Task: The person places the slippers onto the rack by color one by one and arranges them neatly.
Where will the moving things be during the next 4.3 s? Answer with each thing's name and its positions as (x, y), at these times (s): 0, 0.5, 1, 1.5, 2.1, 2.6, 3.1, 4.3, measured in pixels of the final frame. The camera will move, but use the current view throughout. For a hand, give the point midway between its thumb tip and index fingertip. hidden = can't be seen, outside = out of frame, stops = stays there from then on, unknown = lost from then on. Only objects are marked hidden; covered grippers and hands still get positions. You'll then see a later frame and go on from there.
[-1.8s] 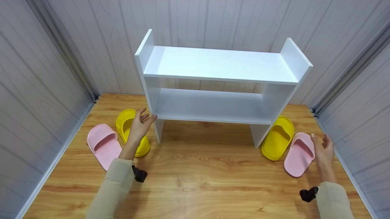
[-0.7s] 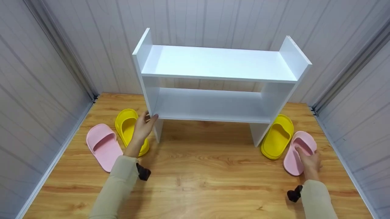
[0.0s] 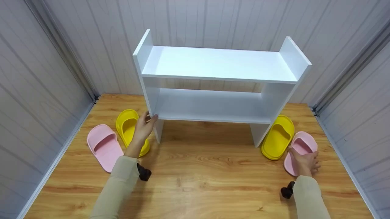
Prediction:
pink slipper: (300, 153) (300, 154) (302, 153) (303, 152) (302, 142) (293, 136) (289, 138) (293, 155)
right hand: (302, 149) (302, 149) (303, 148) (304, 147) (302, 136) (293, 129) (288, 130) (290, 147)

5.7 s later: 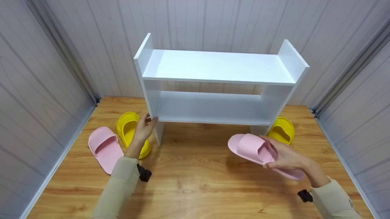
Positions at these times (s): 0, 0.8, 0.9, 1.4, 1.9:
pink slipper: (264, 156) (253, 137) (252, 134) (249, 120) (250, 109)
right hand: (260, 150) (250, 132) (250, 129) (249, 116) (252, 103)

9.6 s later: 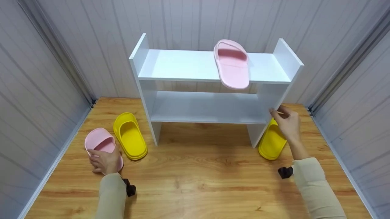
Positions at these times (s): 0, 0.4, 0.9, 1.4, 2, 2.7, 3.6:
pink slipper: (104, 150) (104, 151) (104, 152) (105, 152) (105, 151) (103, 142) (121, 128)
left hand: (101, 146) (104, 147) (104, 150) (103, 147) (103, 147) (101, 138) (119, 123)

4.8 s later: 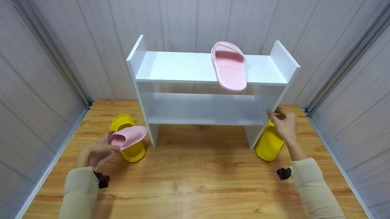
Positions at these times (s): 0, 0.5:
left hand: (117, 138) (114, 145)

